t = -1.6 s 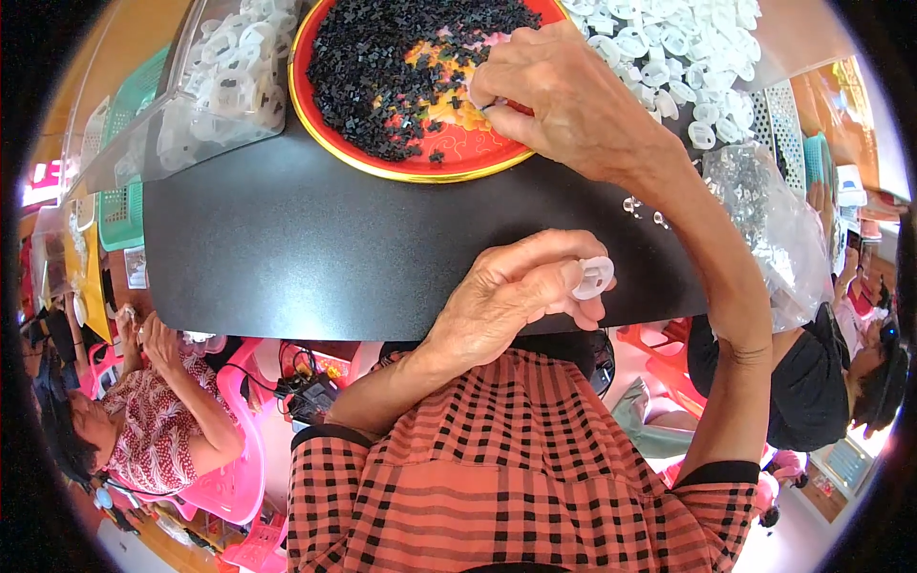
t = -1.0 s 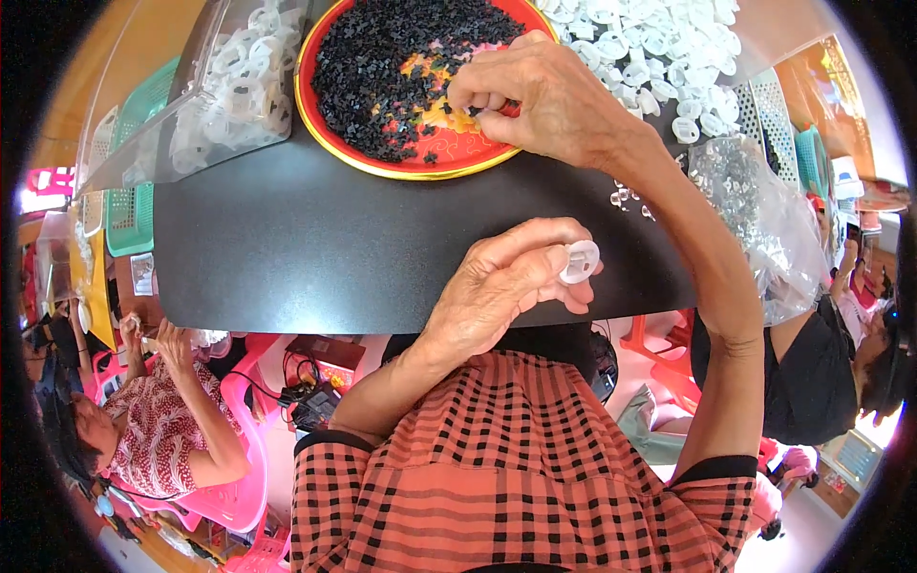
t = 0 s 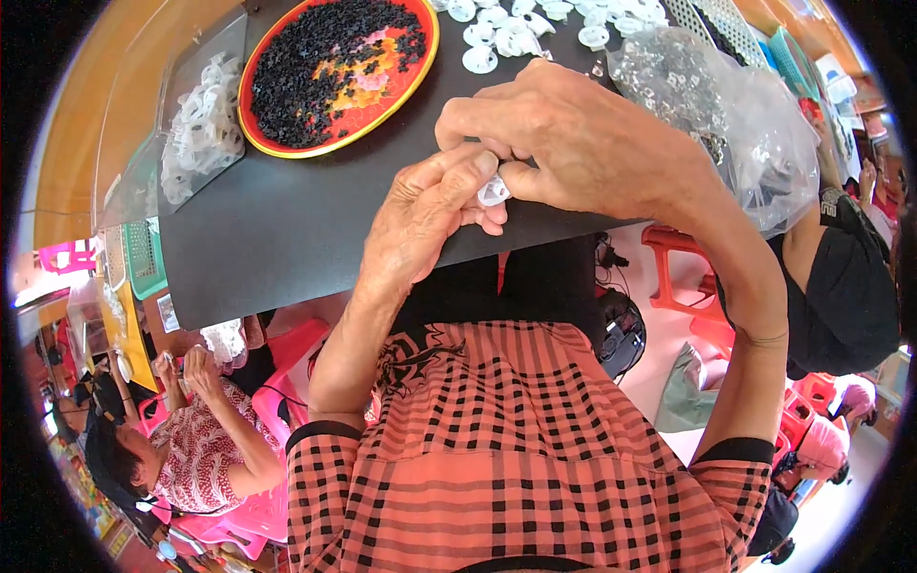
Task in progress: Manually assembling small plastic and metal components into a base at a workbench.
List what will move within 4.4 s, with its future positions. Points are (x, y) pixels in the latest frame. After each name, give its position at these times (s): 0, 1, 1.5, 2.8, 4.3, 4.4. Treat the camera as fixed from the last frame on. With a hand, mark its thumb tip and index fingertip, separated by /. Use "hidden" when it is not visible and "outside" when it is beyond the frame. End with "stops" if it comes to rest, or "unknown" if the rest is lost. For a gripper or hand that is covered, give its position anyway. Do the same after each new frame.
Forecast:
round white plastic base: (493, 189) (506, 172) stops
left hand: (474, 157)/(504, 158) (473, 139)/(511, 150) (479, 142)/(515, 146) (484, 146)/(517, 139) stops
right hand: (496, 169)/(473, 147) (513, 139)/(509, 130) (521, 146)/(515, 134) stops

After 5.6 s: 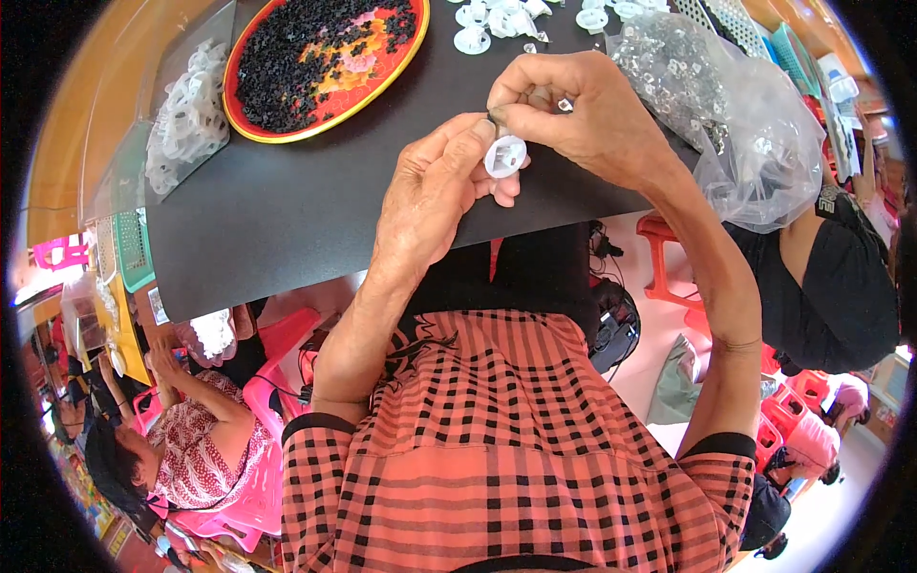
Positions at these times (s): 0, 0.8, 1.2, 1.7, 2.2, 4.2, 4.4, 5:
round white plastic base: (504, 156) (508, 156) (505, 150) (504, 134) (502, 130) (496, 131) stops
left hand: (477, 122)/(512, 135) (483, 125)/(518, 142) (471, 123)/(512, 129) (463, 113)/(513, 115) (464, 114)/(508, 114) (457, 111)/(502, 116) (459, 114)/(504, 117) (473, 121)/(516, 129)
right hand: (512, 118)/(511, 114) (514, 116)/(511, 122) (509, 119)/(512, 128) (524, 118)/(518, 123) (520, 120)/(519, 123) (516, 116)/(514, 107) (515, 131)/(508, 109) (516, 148)/(499, 106)

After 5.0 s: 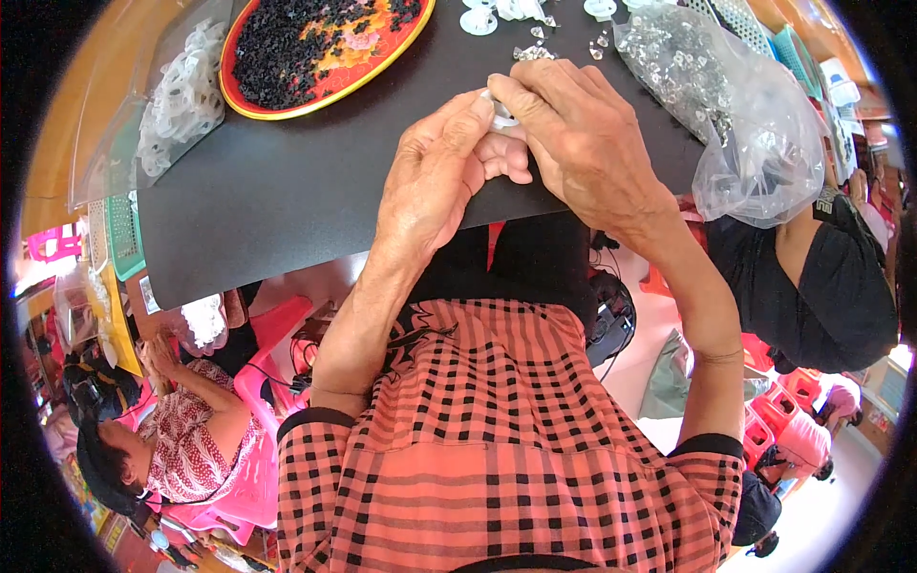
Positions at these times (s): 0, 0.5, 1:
round white plastic base: (500, 110) (504, 111) (515, 127)
small black plastic component: (503, 99) (503, 102) (517, 117)
right hand: (522, 129)/(507, 86) (539, 122)/(518, 91) (548, 147)/(532, 112)

